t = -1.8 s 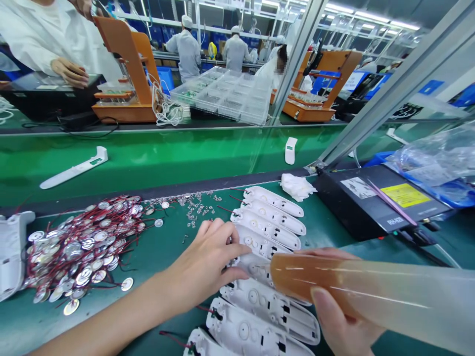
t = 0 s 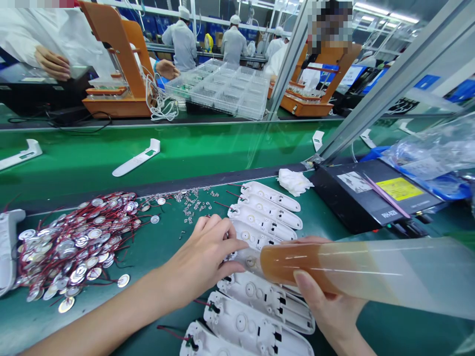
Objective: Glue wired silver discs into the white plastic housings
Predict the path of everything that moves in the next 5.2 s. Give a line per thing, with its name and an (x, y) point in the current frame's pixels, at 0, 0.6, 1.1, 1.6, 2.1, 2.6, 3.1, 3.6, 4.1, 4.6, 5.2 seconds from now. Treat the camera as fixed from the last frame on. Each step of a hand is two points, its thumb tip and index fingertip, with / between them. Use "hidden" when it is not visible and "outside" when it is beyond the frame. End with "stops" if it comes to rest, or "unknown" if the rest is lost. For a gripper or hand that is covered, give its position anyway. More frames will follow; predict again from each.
large glue syringe with amber adhesive: (367, 270) (373, 269) (374, 270) (372, 271) (377, 268) (426, 291) (397, 348) (392, 341) (397, 337) (390, 331) (402, 326)
left hand: (240, 267)/(251, 248) (239, 266)/(250, 248) (239, 265)/(251, 248) (239, 267)/(250, 248) (239, 264)/(251, 248) (239, 271)/(252, 248) (239, 298)/(250, 274) stops
right hand: (296, 261)/(302, 243) (299, 256)/(311, 243) (300, 256)/(308, 241) (298, 256)/(309, 241) (302, 254)/(313, 243) (401, 281)/(377, 257) (314, 323)/(321, 282) (305, 318)/(316, 280) (311, 310)/(319, 282) (306, 311)/(311, 278) (315, 298)/(319, 274)

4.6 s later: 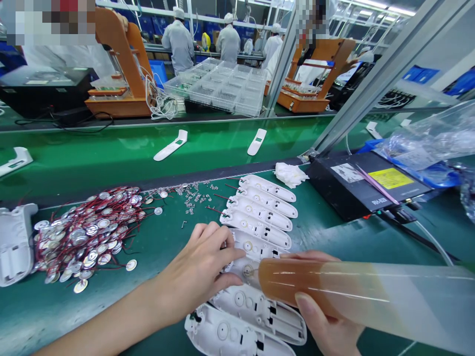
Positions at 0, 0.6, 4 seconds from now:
large glue syringe with amber adhesive: (367, 294) (379, 290) hidden
left hand: (238, 279)/(248, 255) (238, 280)/(247, 258) (227, 306)/(236, 280)
right hand: (297, 283)/(302, 256) (305, 273)/(309, 253) unknown

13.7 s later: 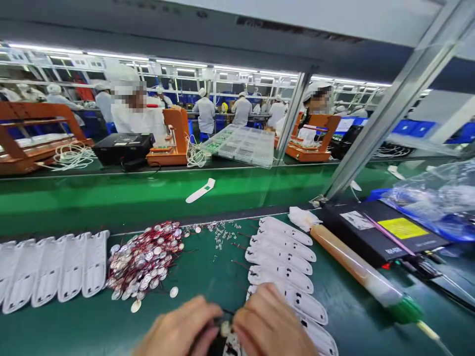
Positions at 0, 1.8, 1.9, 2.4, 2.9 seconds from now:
right hand: (253, 307)/(248, 324) (258, 328)/(259, 308) unknown

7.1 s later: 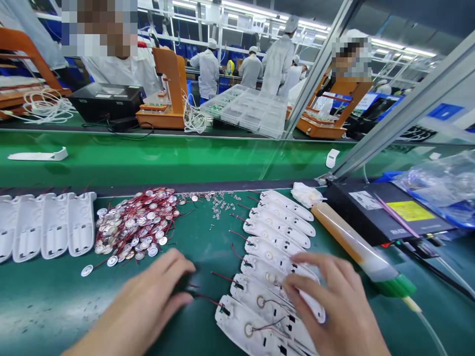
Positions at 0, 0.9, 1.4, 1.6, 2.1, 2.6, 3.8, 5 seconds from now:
silver disc with red and black wires: (247, 295) (272, 256) (269, 256) stops
silver disc with red and black wires: (168, 266) (169, 251) (227, 266) (234, 288) (295, 233) (265, 234) stops
silver disc with red and black wires: hidden hidden hidden hidden hidden (175, 222) hidden (270, 221)
left hand: (188, 296)/(197, 281) (175, 256)/(184, 247) (224, 262)/(233, 266) (224, 282)/(234, 291) (161, 225)/(165, 225) (170, 232)/(178, 226) (208, 271)/(214, 257) unknown
right hand: (292, 275)/(287, 276) (283, 251)/(272, 257) (247, 291)/(251, 250) unknown

